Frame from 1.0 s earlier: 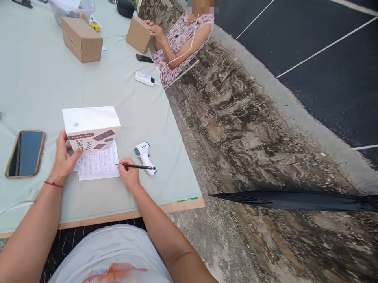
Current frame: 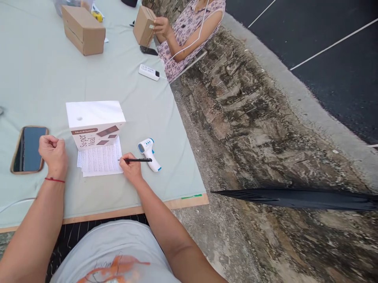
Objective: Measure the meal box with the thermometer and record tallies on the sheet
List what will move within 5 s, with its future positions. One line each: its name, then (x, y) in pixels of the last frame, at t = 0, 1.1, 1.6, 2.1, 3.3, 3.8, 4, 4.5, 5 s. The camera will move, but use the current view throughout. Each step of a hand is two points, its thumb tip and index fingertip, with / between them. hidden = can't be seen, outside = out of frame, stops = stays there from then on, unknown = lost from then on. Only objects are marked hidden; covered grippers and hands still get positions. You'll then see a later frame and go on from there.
black pen: (136, 160) (137, 160) (136, 160) (136, 160) (136, 160) (142, 158) (144, 154) (105, 163) (93, 166)
white and blue infrared thermometer: (149, 153) (149, 153) (149, 153) (149, 153) (149, 153) (149, 153) (149, 153) (149, 153) (140, 151)
left hand: (61, 142)/(54, 142) (68, 140)/(59, 150) stops
right hand: (122, 160)/(122, 163) (122, 160)/(123, 163) (123, 160)/(123, 163) (123, 160)/(124, 163) (124, 160)/(125, 162) (128, 156)/(128, 159) (132, 155)/(129, 156) (122, 165)/(119, 159) (136, 154)/(136, 154)

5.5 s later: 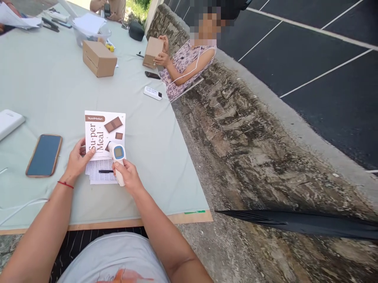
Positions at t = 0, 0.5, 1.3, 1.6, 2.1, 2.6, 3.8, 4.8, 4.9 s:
white Super Meal box: (105, 134) (104, 134) (104, 135) (104, 135) (104, 135) (104, 135) (111, 138) stops
black pen: (108, 171) (108, 171) (108, 171) (108, 171) (108, 171) (108, 171) (108, 171) (157, 174) (158, 176)
white and blue infrared thermometer: (119, 160) (117, 161) (117, 161) (117, 161) (116, 163) (129, 163) (148, 164) stops
left hand: (96, 149)/(91, 138) (96, 149)/(91, 138) (96, 148)/(91, 138) (96, 148)/(91, 138) (96, 149)/(91, 138) (96, 148)/(90, 137) (98, 156)/(90, 136) (80, 151)/(81, 143) (82, 158)/(83, 148)
right hand: (114, 161)/(114, 167) (112, 162)/(112, 166) (112, 162)/(111, 165) (111, 162)/(111, 165) (112, 165)/(111, 166) (123, 166)/(121, 165) (131, 171)/(126, 168) (129, 169)/(129, 171) (129, 170)/(129, 171)

